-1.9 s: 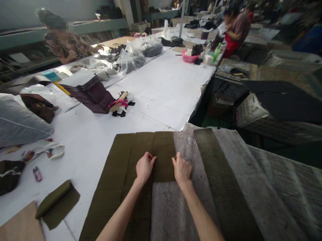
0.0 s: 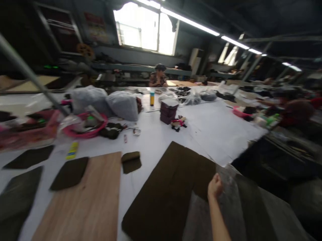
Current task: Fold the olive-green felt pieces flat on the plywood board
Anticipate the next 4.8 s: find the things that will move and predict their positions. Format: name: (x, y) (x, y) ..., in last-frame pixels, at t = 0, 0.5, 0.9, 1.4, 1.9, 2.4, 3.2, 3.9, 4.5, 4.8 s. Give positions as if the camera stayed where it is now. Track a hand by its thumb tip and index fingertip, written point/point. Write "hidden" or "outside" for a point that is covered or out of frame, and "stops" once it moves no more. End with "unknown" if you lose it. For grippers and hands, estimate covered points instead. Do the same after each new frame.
right hand: (215, 173)/(212, 173) (140, 153)/(141, 153) (88, 163)/(92, 158) (81, 164)/(87, 156) (80, 164)/(84, 159) (81, 164)/(81, 158) (81, 164)/(81, 159) (81, 164)/(83, 160) (80, 164)/(78, 162) (80, 165)/(76, 165)

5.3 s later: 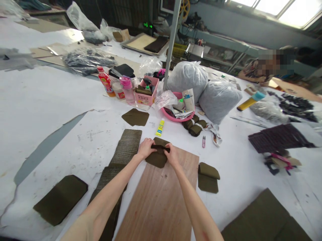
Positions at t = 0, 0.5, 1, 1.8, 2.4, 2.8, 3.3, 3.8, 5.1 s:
small stack of olive-green felt pieces: (158, 154) (159, 155) (159, 158) (170, 225) outside outside outside outside outside
left hand: (156, 150)/(155, 147) (156, 149)/(155, 147) (158, 154)/(158, 150) (169, 218)/(171, 213) outside outside outside outside/(107, 223) outside
right hand: (165, 151)/(165, 148) (163, 154)/(163, 154) (165, 156)/(164, 155) (183, 225)/(179, 211) outside outside outside outside outside

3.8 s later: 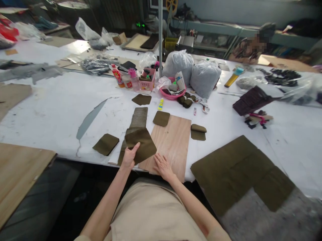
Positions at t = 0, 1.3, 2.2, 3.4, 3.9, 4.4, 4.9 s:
small stack of olive-green felt pieces: (141, 144) (171, 161) (169, 164) (173, 164) (172, 162) (168, 165) (172, 164)
left hand: (139, 143)/(137, 138) (171, 157)/(171, 153) (173, 158)/(173, 157) (172, 162)/(173, 158) (172, 161)/(172, 159) (171, 160)/(171, 160) (171, 161)/(171, 157)
right hand: (157, 161)/(159, 156) (178, 159)/(174, 157) (179, 161)/(177, 157) (178, 160)/(175, 158) stops

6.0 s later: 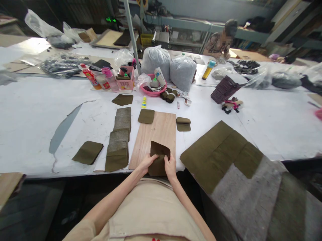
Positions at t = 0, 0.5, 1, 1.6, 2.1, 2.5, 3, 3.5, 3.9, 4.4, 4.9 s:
small stack of olive-green felt pieces: (159, 159) (162, 162) (161, 160) (157, 150) (156, 147) stops
left hand: (159, 155)/(160, 155) (161, 158)/(162, 154) (161, 155)/(161, 154) (155, 147)/(154, 143) (152, 137)/(153, 136) (153, 137)/(152, 136) (152, 139)/(153, 139) (150, 156)/(153, 151) (150, 158)/(152, 152) (152, 152)/(156, 146) (154, 153)/(153, 153)
right hand: (166, 155)/(165, 152) (166, 155)/(163, 155) (166, 156)/(165, 155) (162, 151)/(165, 145) (158, 152)/(156, 148) (160, 157)/(156, 152) (160, 159)/(157, 155) (162, 157)/(160, 157) (162, 147)/(162, 146) (164, 151)/(161, 150) (162, 148)/(161, 147)

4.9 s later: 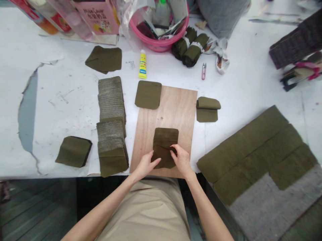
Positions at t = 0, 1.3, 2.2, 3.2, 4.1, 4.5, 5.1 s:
left hand: (161, 158)/(160, 155) (159, 156)/(154, 167) (159, 156)/(152, 166) (157, 155)/(161, 142) (158, 157)/(159, 154) (160, 157)/(156, 162) (159, 157)/(154, 164)
right hand: (173, 150)/(170, 147) (174, 145)/(174, 147) (175, 145)/(175, 142) (173, 146)/(172, 148) (172, 157)/(173, 162) stops

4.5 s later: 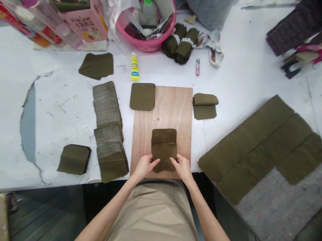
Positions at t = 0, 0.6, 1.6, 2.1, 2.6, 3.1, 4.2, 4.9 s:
left hand: (159, 159)/(156, 164) (158, 159)/(154, 167) (155, 160)/(148, 165) (157, 153)/(157, 150) stops
right hand: (172, 157)/(173, 161) (172, 158)/(174, 163) (172, 159)/(174, 163) (172, 159)/(175, 162) (173, 146)/(173, 143) (172, 146)/(172, 146) (172, 144)/(171, 141) (174, 144)/(174, 140)

